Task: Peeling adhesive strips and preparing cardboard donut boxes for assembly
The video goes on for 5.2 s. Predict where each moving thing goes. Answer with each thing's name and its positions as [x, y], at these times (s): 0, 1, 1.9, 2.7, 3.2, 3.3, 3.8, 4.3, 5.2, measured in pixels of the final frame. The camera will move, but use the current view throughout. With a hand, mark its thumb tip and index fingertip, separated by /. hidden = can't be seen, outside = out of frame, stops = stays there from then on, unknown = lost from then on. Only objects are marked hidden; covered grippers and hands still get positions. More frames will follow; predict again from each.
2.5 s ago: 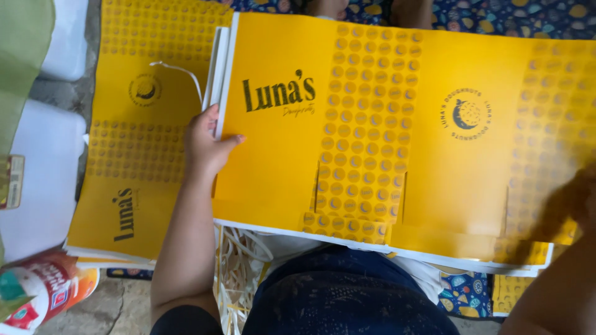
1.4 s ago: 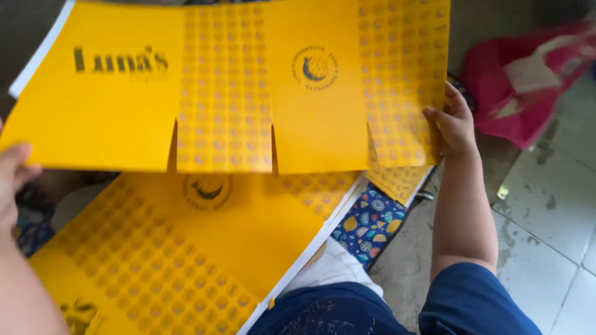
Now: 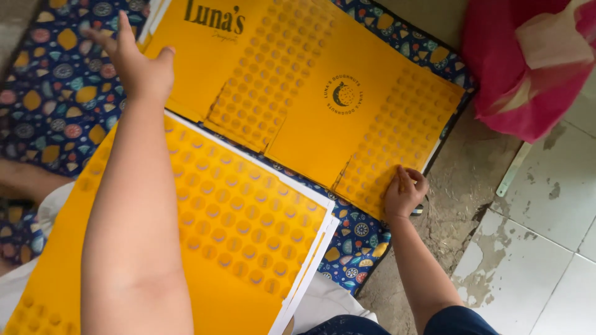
yellow Luna's cardboard box sheet: [300, 86] [296, 129] stops
yellow Luna's cardboard box sheet: [200, 293] [200, 293] [200, 293] [177, 261] [182, 263] [179, 264] [176, 273] [175, 285] [176, 279]
left hand: [167, 47]/[121, 16] outside outside outside outside outside outside outside outside
right hand: [399, 174]/[401, 167] [169, 235]/[146, 229] [141, 274]/[112, 270] [97, 328]/outside outside outside outside outside outside

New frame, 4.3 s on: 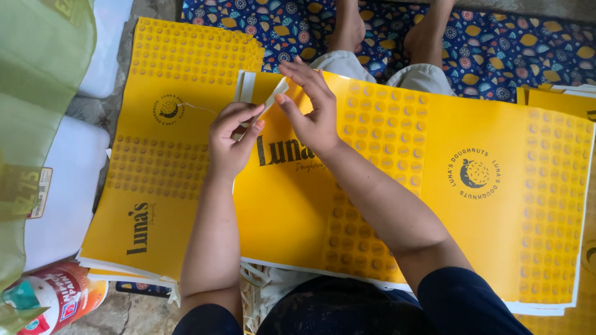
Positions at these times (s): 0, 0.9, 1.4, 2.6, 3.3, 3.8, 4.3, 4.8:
yellow Luna's cardboard box sheet: [421, 184] [421, 183] [423, 184] [427, 172] [435, 178] [416, 179] [401, 175] [397, 162]
long white and yellow trim strip: [284, 158] [230, 189] hidden [229, 245] [224, 271] [382, 239] [399, 252] [374, 225]
left hand: [260, 121]/[263, 108] [240, 107]/[236, 91] [240, 133]/[233, 146] [240, 265]/[237, 244] [204, 277]/[233, 250] [377, 258]/[386, 251] [379, 238]/[388, 241] [370, 200]/[365, 189]
right hand: [277, 94]/[281, 71] [287, 95]/[295, 105] [284, 99]/[290, 69] [244, 216]/[236, 179] [378, 199]/[367, 167] [428, 254]/[428, 220] [424, 257]/[423, 223] [479, 310]/[453, 275]

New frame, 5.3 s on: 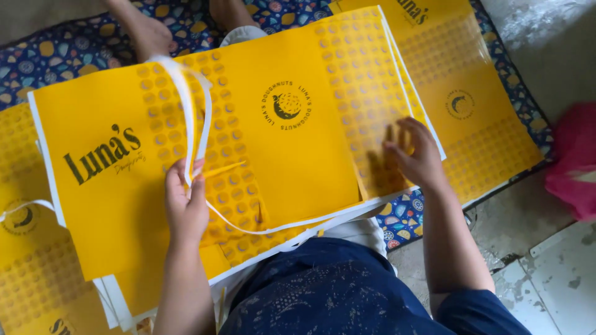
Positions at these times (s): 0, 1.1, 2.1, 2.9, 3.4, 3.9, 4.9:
yellow Luna's cardboard box sheet: [242, 135] [197, 160] [171, 175] [172, 169] [163, 171] [167, 172] [163, 181]
long white and yellow trim strip: [219, 214] [218, 257] [276, 251] [275, 246] [280, 242] [266, 239] [251, 214]
left hand: [201, 179]/[191, 163] [182, 222]/[179, 216] [263, 173]/[259, 173] [257, 158]/[255, 162] [255, 155]/[253, 158] [224, 141]/[237, 139] [199, 137]/[205, 129]
right hand: [384, 150]/[397, 127] [357, 107]/[367, 87] [341, 68]/[349, 76] [361, 137]/[370, 138] [374, 136]/[379, 137] [313, 230]/[311, 192] [333, 207]/[353, 102]

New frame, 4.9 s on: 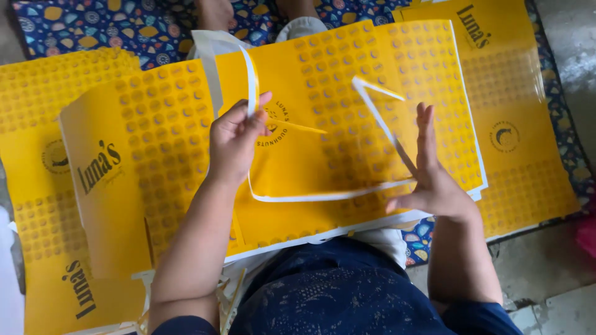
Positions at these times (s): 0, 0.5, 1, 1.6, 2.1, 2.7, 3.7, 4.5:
long white and yellow trim strip: [298, 198] [296, 201] [286, 189] [275, 191] [319, 139] [263, 147] [253, 170] [282, 218]
left hand: [267, 113]/[272, 107] [308, 173]/[280, 148] [275, 109]/[293, 100] [308, 138]/[314, 149] [294, 173]/[300, 183] [119, 93]/[125, 94] [114, 69]/[136, 88] [188, 77]/[199, 96]
right hand: [379, 209]/[425, 109] [340, 135]/[341, 100] [294, 153]/[285, 137] [292, 130]/[292, 124] outside/[458, 3] [376, 121]/[374, 132] [283, 182]/[277, 164] [330, 245]/[345, 206]

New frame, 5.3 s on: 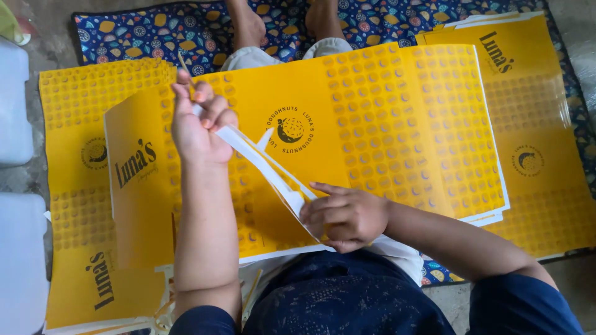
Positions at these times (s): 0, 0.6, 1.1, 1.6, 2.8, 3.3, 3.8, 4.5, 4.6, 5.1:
yellow Luna's cardboard box sheet: [250, 156] [250, 156] [250, 156] [250, 156] [250, 156] [250, 156] [250, 156] [250, 156] [250, 156] [272, 150]
long white and yellow trim strip: [275, 177] [280, 162] [302, 212] [314, 190] [273, 172] [197, 272] [174, 330] hidden hidden hidden
left hand: [172, 84]/[186, 77] [180, 90]/[205, 106] [290, 118]/[296, 134] [329, 148]/[345, 156] [285, 158]/[254, 129] [194, 307]/[182, 254] [197, 319]/[150, 319] [170, 329]/[140, 313] [142, 334]/[100, 313] [279, 184]/[248, 149]
right hand: [329, 246]/[332, 236] [296, 195]/[297, 185] [308, 218]/[318, 215] [319, 221]/[314, 222] [299, 190]/[303, 185] [236, 236]/[223, 235] outside/[152, 329] outside outside [415, 145]/[430, 122]

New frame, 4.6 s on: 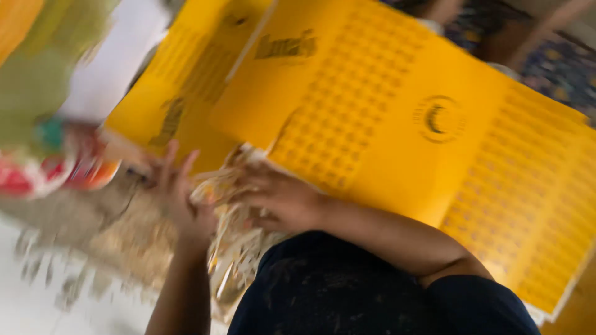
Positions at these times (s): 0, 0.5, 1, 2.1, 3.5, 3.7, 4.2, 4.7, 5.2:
yellow Luna's cardboard box sheet: [393, 104] [409, 128] [406, 126] [407, 123] [408, 126] [409, 127] [411, 122] [418, 125] [414, 111]
left hand: [220, 197]/[196, 155] [404, 159]/[400, 113] [413, 167]/[398, 120] [469, 171]/[471, 125] [444, 164]/[443, 111] [446, 163]/[445, 111] [447, 161]/[446, 109] [446, 160]/[443, 109] [423, 109]/[415, 62]
right hand: [246, 227]/[231, 202] [536, 212]/[568, 203] [571, 235]/[580, 228] [543, 239]/[564, 226] [541, 159]/[561, 135] outside outside [554, 241]/[566, 223] [555, 251]/[576, 237]

